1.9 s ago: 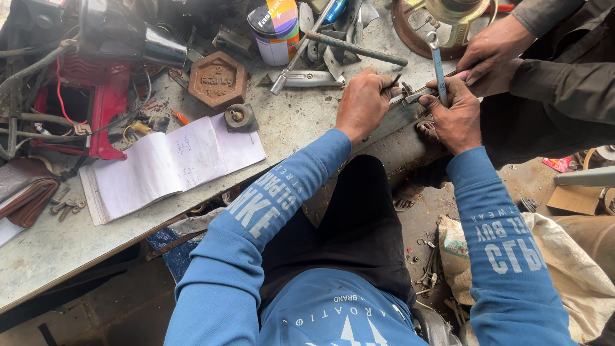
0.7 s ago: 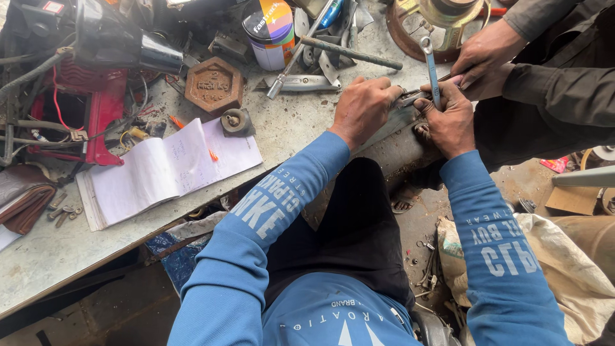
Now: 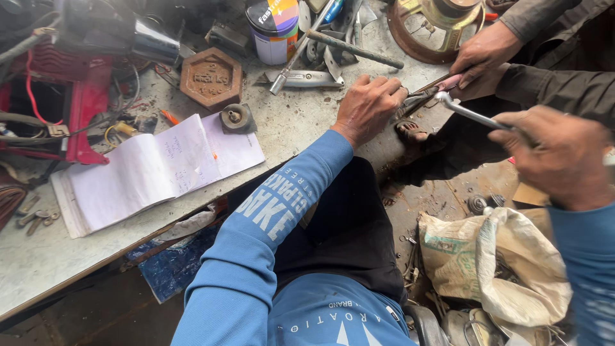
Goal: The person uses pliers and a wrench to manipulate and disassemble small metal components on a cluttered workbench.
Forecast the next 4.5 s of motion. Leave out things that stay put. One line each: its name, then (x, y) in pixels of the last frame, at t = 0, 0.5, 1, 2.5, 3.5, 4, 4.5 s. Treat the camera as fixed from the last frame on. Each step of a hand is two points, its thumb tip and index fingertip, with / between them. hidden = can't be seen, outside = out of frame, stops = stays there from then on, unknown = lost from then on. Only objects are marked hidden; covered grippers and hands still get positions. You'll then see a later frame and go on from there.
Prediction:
silver combination wrench: (482, 119) (454, 79) (432, 68) (439, 55) (439, 54) (440, 64) (442, 70)
left hand: (393, 97)/(395, 96) (395, 95)/(392, 95) (395, 95)/(391, 98) (396, 97)/(394, 104) (400, 101)/(404, 95) (401, 98)/(406, 81) (395, 98)/(402, 82)
right hand: (492, 136)/(502, 124) (488, 72)/(483, 60) (463, 45)/(484, 36) (447, 24)/(446, 9) outside/(496, 16) outside/(498, 46) (541, 17)/(508, 67)

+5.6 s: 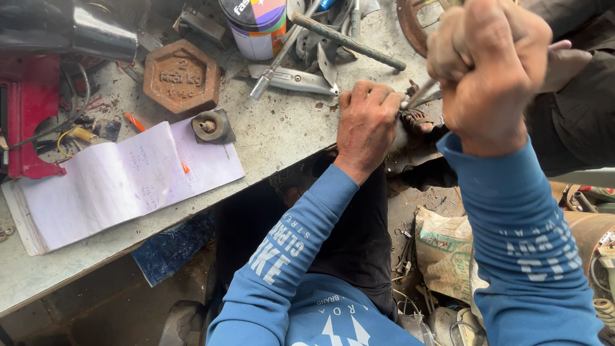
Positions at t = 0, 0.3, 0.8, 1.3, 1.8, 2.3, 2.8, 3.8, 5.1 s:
silver combination wrench: (427, 87) (443, 85) (456, 82) (451, 93) (453, 98) (460, 110) (473, 100) (476, 106) (431, 35)
left hand: (393, 106)/(400, 95) (396, 110)/(407, 97) (397, 106)/(410, 95) (402, 105)/(406, 94) (403, 105)/(404, 96) (405, 98)/(404, 87) (393, 101)/(404, 81) (403, 91)/(412, 80) (412, 89)/(420, 74)
right hand: (498, 2)/(478, 73) outside/(515, 63) outside/(534, 63) (590, 21)/(531, 87) (576, 47)/(535, 95) (559, 108)/(536, 134) (548, 110)/(541, 132) (497, 128)/(497, 102) outside

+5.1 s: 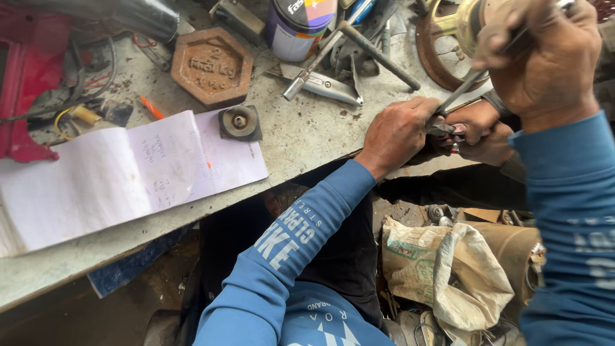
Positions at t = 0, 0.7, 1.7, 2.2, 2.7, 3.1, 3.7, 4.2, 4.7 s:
silver combination wrench: (476, 77) (482, 96) (479, 125) (468, 150) (468, 199) (470, 198) (423, 225) (433, 213) (444, 199)
left hand: (429, 117)/(439, 105) (484, 112)/(459, 118) (462, 133)/(471, 122) (454, 127)/(456, 129) (449, 133)/(454, 132) (458, 157)/(463, 143) (439, 159)/(420, 166) (441, 174)/(437, 169) (402, 153)/(398, 146)
right hand: outside/(524, 43) (603, 12)/(552, 82) (604, 116)/(555, 147) (534, 176)/(508, 191) (496, 195)/(503, 208) (444, 144)/(438, 139) (455, 140)/(446, 136) (439, 203)/(453, 196) (538, 211)/(505, 217)

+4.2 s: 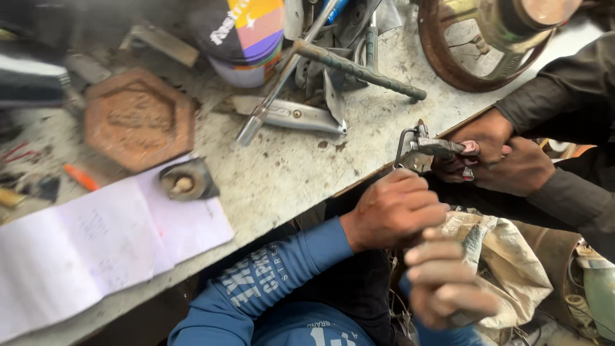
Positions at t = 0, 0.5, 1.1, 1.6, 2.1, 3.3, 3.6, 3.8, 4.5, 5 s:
silver combination wrench: (437, 250) (448, 239) (454, 224) (463, 206) (506, 200) (519, 240) (508, 241) (499, 225) (497, 228) (495, 233)
dark L-shaped hex key: (400, 149) hidden hidden (439, 155) (463, 185) (471, 194) (441, 178) (438, 162) (427, 152) (484, 209)
pink-handled pliers: (454, 148) (454, 148) (454, 148) (484, 159) (514, 168) (521, 197) (507, 198) (501, 185) (501, 187) (501, 191)
left hand: (440, 221)/(436, 216) (394, 191)/(389, 183) (399, 175)/(407, 167) (413, 196)/(427, 189) (461, 219)/(460, 166) (446, 189)/(467, 182) (431, 172)/(414, 177) (445, 143)/(433, 165) (450, 145)/(428, 146) (497, 197)/(486, 180)
right hand: (434, 287)/(452, 275) (565, 259)/(523, 261) (456, 198)/(479, 167) (451, 193)/(505, 165) (491, 180)/(517, 171) (512, 220)/(518, 206) (499, 216)/(512, 211) (491, 206)/(506, 198) (486, 209)/(503, 205) (485, 213)/(501, 208)

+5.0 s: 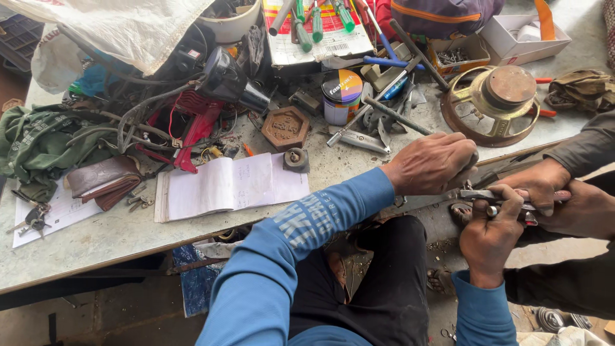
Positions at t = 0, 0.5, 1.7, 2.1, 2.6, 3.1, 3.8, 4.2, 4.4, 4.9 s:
silver combination wrench: (491, 211) (482, 212) (463, 195) (472, 207) (476, 202) (472, 209) (472, 214) (475, 218) (485, 223) (490, 230)
dark L-shaped hex key: (468, 179) (453, 178) hidden (441, 182) (437, 182) (440, 185) (443, 190) (441, 188) (450, 190) hidden
pink-handled pliers: (507, 195) (498, 200) (479, 186) (495, 197) (498, 195) (495, 200) (491, 204) (493, 208) (495, 213) (481, 218)
left hand: (475, 169)/(464, 156) (465, 163)/(469, 152) (454, 198)/(450, 188) (461, 141)/(436, 175) (465, 159)/(453, 175) (438, 193)/(430, 192) (439, 189)/(433, 195) (437, 191)/(436, 189) (440, 182)/(441, 195) (455, 198)/(450, 203)
right hand: (481, 195)/(491, 189) (474, 197)/(487, 187) (448, 194)/(463, 180) (462, 191)/(472, 186) (466, 185)/(477, 182) (467, 193)/(469, 191) (466, 197)/(468, 195) (473, 203)/(470, 200) (481, 206)/(479, 203) (487, 212)/(485, 212)

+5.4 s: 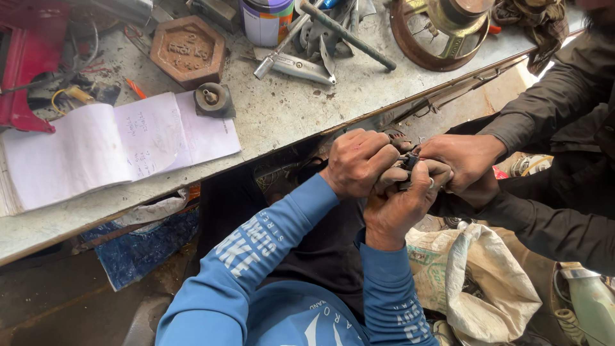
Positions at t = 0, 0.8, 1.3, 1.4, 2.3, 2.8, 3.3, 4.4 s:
silver combination wrench: (430, 184) (375, 233) (376, 262) (363, 266) (387, 223) (395, 211) (394, 206) (402, 201)
pink-handled pliers: (415, 161) (434, 167) stops
left hand: (410, 173)/(392, 156) (382, 180)/(376, 164) (381, 184)/(375, 169) (380, 192)/(374, 178) (384, 182)/(381, 172) (376, 185)/(380, 165) (370, 176)/(375, 169) (369, 173)/(373, 163)
right hand: (421, 163)/(423, 170) (406, 237)/(418, 210) (412, 243)/(378, 249) (390, 248)/(357, 253) (392, 232)/(390, 213) (408, 223)/(401, 199) (401, 221)/(400, 193) (406, 215)/(416, 199)

